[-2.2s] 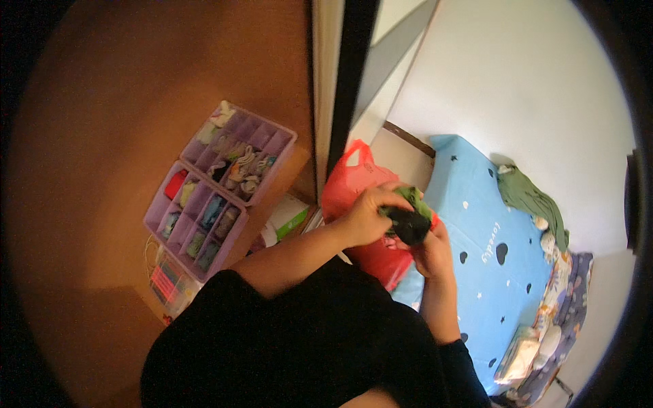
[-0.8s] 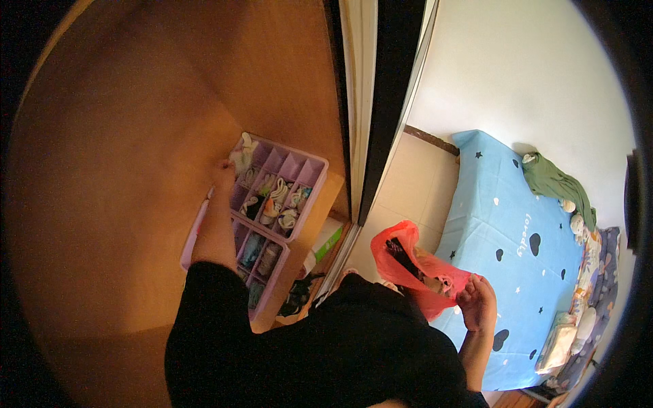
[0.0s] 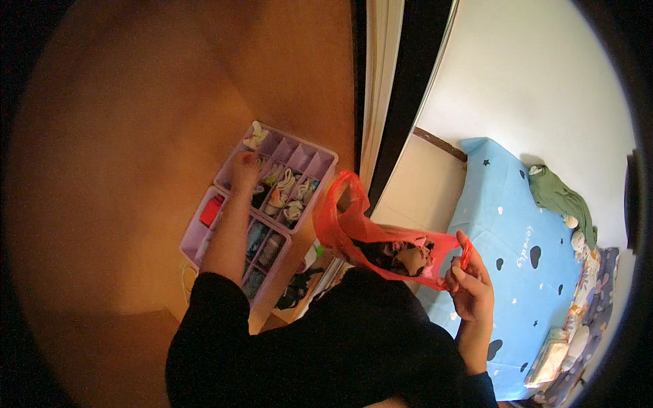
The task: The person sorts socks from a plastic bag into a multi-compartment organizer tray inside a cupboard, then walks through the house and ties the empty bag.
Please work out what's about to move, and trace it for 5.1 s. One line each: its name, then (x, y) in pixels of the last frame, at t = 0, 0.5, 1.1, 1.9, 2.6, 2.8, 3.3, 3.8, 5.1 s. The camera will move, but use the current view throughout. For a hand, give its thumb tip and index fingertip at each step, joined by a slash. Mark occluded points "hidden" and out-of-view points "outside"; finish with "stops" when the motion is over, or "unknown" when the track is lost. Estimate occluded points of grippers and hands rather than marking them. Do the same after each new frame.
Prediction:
red plastic bag: (383, 245) (386, 262) (399, 245) (387, 243) (393, 265) (394, 258) (394, 253) (393, 272) (402, 260)
white socks with dark stripes: (248, 161) (243, 158) (334, 176) hidden hidden hidden hidden hidden hidden
left hand: (251, 158)/(250, 159) (241, 157)/(238, 156) (313, 177)/(320, 161) (276, 155)/(279, 160) (297, 179)/(297, 169) (315, 190)/(314, 181) (306, 188)/(306, 177) (308, 188)/(311, 180) (292, 185)/(294, 176)
right hand: (458, 275)/(462, 237) (442, 290)/(446, 264) (456, 266)/(460, 240) (473, 269)/(473, 233) (464, 288)/(464, 266) (477, 281)/(473, 257) (475, 271)/(467, 248) (476, 270)/(468, 252) (486, 273)/(477, 257)

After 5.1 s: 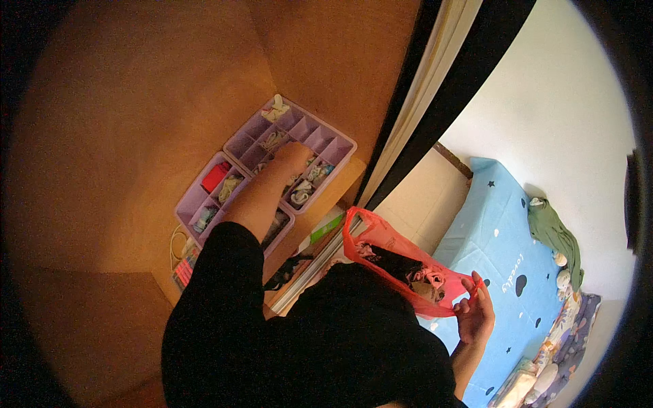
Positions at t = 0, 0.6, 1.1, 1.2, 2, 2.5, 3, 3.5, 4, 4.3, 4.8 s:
red plastic bag: (403, 263) (404, 259) (403, 257) (404, 259) (401, 259) (402, 262) (406, 258) (415, 274) (406, 261) (404, 270) (401, 272)
grey-white patterned socks: (272, 140) (272, 140) hidden hidden hidden (276, 138) (278, 125) (427, 249) hidden hidden hidden
left hand: (302, 165)/(306, 157) (304, 165)/(307, 156) (288, 150)/(285, 147) (284, 143)/(282, 144) (291, 152)/(289, 146) (269, 131)/(270, 126) (273, 130)/(276, 129) (417, 249)/(423, 235) (357, 283)/(342, 278) (274, 181)/(273, 177) (267, 169)/(272, 161)
right hand: (483, 291)/(477, 274) (483, 288)/(477, 271) (482, 290)/(475, 272) (483, 292)/(476, 273) (480, 288)/(471, 271) (482, 299)/(475, 281) (477, 297)/(471, 278) (458, 286)/(465, 258) (518, 286)/(513, 253) (497, 279)/(488, 261) (498, 282)/(489, 264)

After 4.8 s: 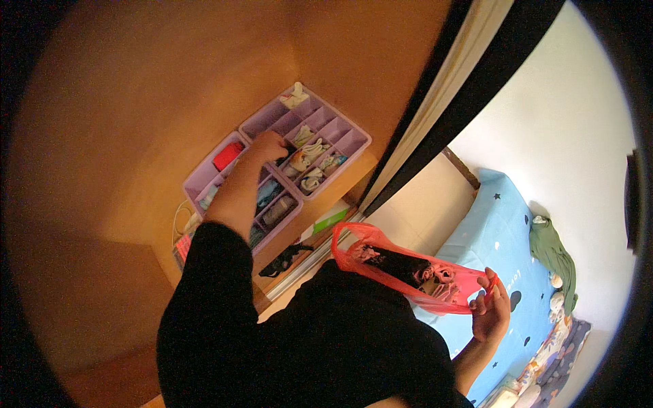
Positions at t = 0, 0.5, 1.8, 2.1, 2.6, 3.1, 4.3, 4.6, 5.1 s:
red plastic bag: (403, 269) (441, 275) (388, 249) (413, 261) (409, 280) (403, 271) (404, 264) (398, 264) (397, 273)
black and white socks with yellow lettering: (284, 152) (427, 236) (430, 260) hidden hidden hidden hidden hidden hidden
cream socks: (295, 97) (295, 97) (295, 97) (295, 97) (295, 97) (295, 97) (294, 83) (287, 80) (293, 94)
left hand: (279, 154)/(284, 146) (414, 204)/(435, 209) (429, 256)/(429, 241) (364, 240)/(364, 244) (296, 167)/(298, 158) (300, 165)/(300, 161) (273, 73)/(277, 67) (269, 73)/(270, 65) (283, 94)/(287, 84)
right hand: (497, 288)/(490, 271) (478, 281)/(486, 252) (490, 298)/(481, 262) (494, 290)/(486, 277) (484, 289)/(475, 283) (483, 300)/(476, 293) (473, 311)/(466, 300) (474, 310)/(466, 300) (468, 317)/(461, 308)

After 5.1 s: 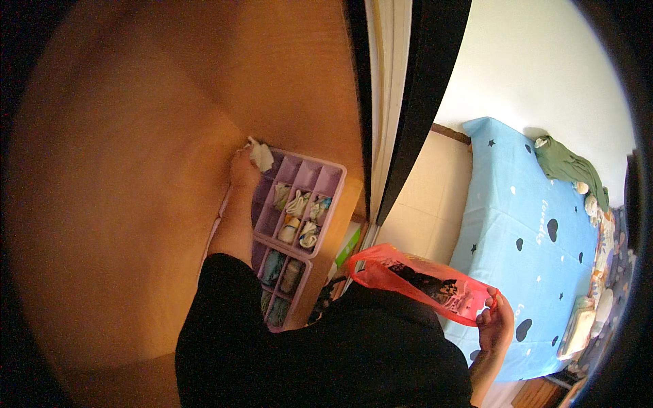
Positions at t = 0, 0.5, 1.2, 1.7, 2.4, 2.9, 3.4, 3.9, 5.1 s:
red plastic bag: (420, 283) (426, 279) (418, 279) (418, 279) (419, 286) (441, 317) (426, 320) (360, 344) (387, 352)
left hand: (251, 158)/(251, 147) (261, 154)/(254, 146) (246, 159)/(240, 156) (268, 155)/(259, 150) (295, 300)/(289, 297) (373, 334)/(361, 335) (414, 342)/(418, 340) (376, 332)/(386, 331) (390, 372)/(386, 372)
right hand: (502, 296)/(493, 289) (503, 300)/(495, 293) (505, 296)/(494, 288) (504, 286)/(491, 279) (489, 263)/(476, 257) (556, 296)/(537, 278) (469, 295)/(465, 292) (388, 366)/(383, 358) (384, 151)/(401, 125)

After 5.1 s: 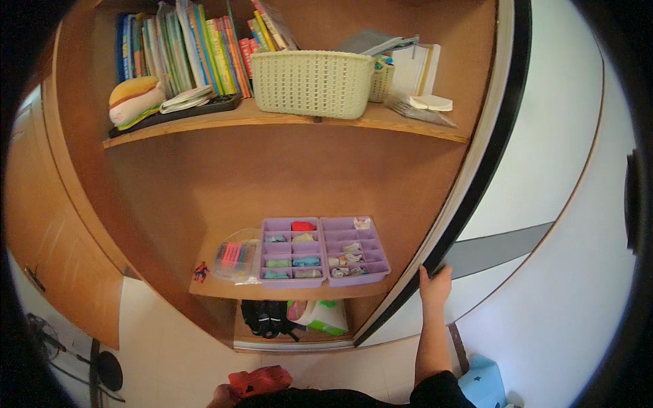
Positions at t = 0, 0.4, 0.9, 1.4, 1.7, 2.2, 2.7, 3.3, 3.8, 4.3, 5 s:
red plastic bag: (260, 381) (252, 386) (221, 388) (222, 385) (236, 382) (227, 376) (216, 369) (266, 377) (337, 367) (365, 368) (411, 371)
white sliding door with grey stripe: (531, 204) (531, 204) (502, 228) (479, 227) (474, 173) (415, 110) (350, 134) (400, 267) stops
left hand: (242, 389)/(237, 388) (232, 403)/(227, 400) (215, 401)/(213, 403) (216, 399)/(210, 396) (225, 393)/(220, 395) (230, 368)/(231, 373) (229, 365)/(235, 372) (282, 372)/(287, 379) (322, 366)/(329, 370) (344, 376)/(350, 376) (392, 383)/(393, 383)
right hand: (420, 272)/(440, 272) (445, 227)/(483, 230) (438, 224)/(476, 234) (380, 242)/(426, 246) (328, 259)/(371, 249) (251, 290)/(265, 263) (207, 293)/(207, 265) (475, 280)/(495, 274) (525, 262)/(523, 264) (531, 241)/(531, 245) (524, 247)/(526, 244)

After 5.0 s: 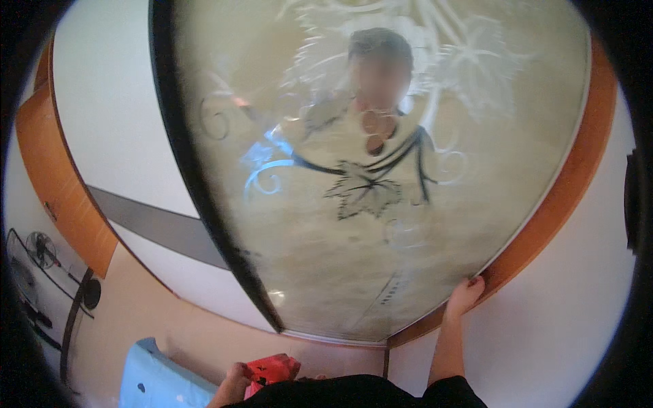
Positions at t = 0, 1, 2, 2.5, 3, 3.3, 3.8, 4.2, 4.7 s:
red plastic bag: (270, 371) hidden (261, 384) (248, 376) (238, 380) (227, 381) (149, 360) (99, 333) (87, 279)
white sliding door with grey stripe: (138, 173) (138, 173) (138, 173) (138, 173) (138, 173) (138, 173) (138, 173) (138, 173) (153, 131)
frosted sliding door with vine pattern: (372, 163) (251, 46) (213, 185) (265, 247) (332, 212) (324, 211) (267, 241) hidden hidden
left hand: (241, 370)/(245, 371) (280, 353)/(287, 353) (222, 376)/(224, 378) (212, 374)/(213, 378) (205, 373)/(205, 376) (195, 379)/(196, 379) (136, 359)/(138, 359) (90, 329)/(92, 329) (80, 283)/(81, 282)
right hand: (465, 279)/(472, 275) (315, 266)/(322, 253) (252, 253)/(267, 244) (297, 262)/(309, 249) (382, 268)/(384, 257) (412, 290)/(419, 287) (188, 307)/(191, 306) (132, 282)/(135, 281) (136, 262)/(142, 262)

